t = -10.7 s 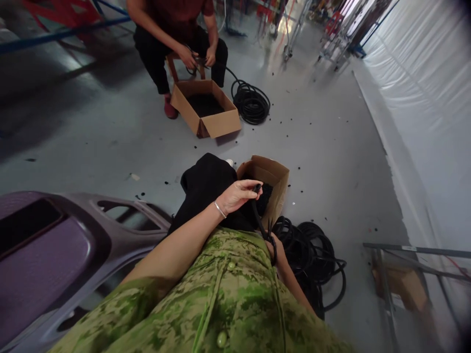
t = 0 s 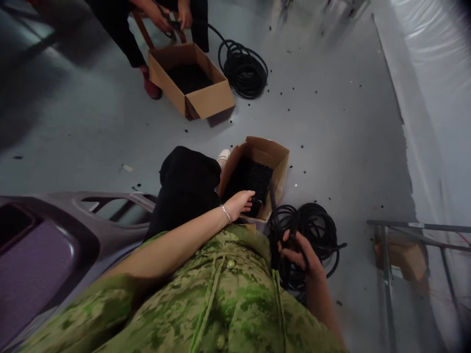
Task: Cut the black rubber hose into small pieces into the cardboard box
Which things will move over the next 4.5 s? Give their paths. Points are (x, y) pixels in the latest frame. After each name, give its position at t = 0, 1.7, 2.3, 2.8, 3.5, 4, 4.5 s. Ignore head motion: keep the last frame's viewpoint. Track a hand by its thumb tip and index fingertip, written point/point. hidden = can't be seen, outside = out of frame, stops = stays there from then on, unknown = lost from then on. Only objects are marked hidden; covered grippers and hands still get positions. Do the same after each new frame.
black corrugated rubber hose: (254, 201) hidden (239, 184) (241, 187) (238, 188) (241, 189) (237, 188)
black-handled scissors: (280, 224) (256, 205) (250, 208) (248, 207) (244, 204) stops
right hand: (282, 251)/(285, 242) (243, 211)/(248, 199) (242, 206)/(243, 198) (240, 206)/(241, 197) (238, 208)/(241, 197) (240, 206)/(244, 195) (238, 205)/(242, 193)

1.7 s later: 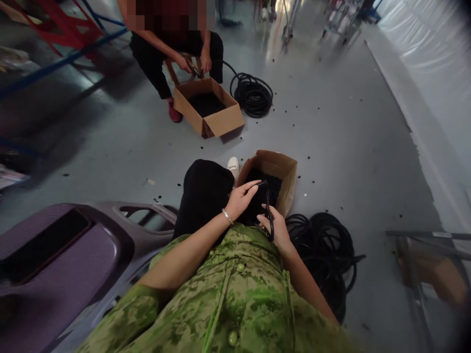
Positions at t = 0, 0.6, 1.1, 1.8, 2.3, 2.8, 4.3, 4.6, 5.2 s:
black-handled scissors: (269, 211) (263, 214) (261, 213) (258, 211) (259, 209) (257, 209) (260, 213) (260, 213) (264, 214)

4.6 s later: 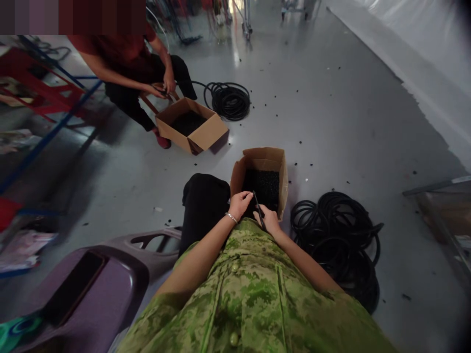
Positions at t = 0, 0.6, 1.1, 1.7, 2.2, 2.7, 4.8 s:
right hand: (255, 213)/(254, 207) (260, 210)/(258, 207) (258, 206)/(257, 197) (261, 209)/(260, 203) (254, 207)/(254, 197) (255, 207)/(256, 195) (257, 212)/(259, 210)

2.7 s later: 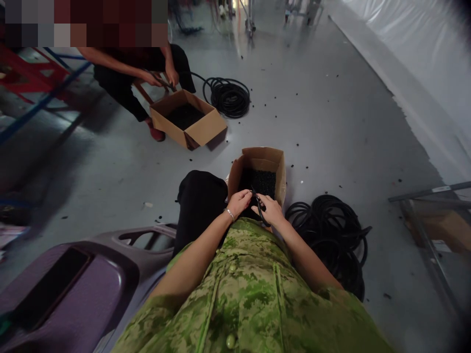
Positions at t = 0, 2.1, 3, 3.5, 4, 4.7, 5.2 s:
right hand: (253, 207)/(254, 195) (255, 212)/(256, 210) (255, 209)/(260, 211) (258, 214)/(262, 220) (257, 217)/(263, 225) (256, 210)/(258, 211) (256, 213)/(261, 218)

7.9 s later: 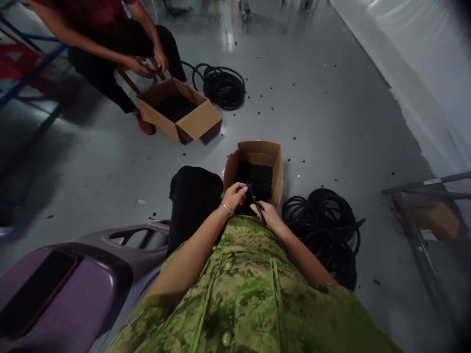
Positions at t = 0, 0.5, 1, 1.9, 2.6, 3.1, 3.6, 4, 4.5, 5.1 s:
right hand: (251, 205)/(254, 210) (251, 205)/(252, 207) (250, 207)/(255, 215) (249, 206)/(255, 215) (253, 208)/(258, 220) (253, 205)/(257, 211) (253, 206)/(256, 209) (251, 206)/(255, 208) (250, 208)/(256, 215) (251, 202)/(256, 211)

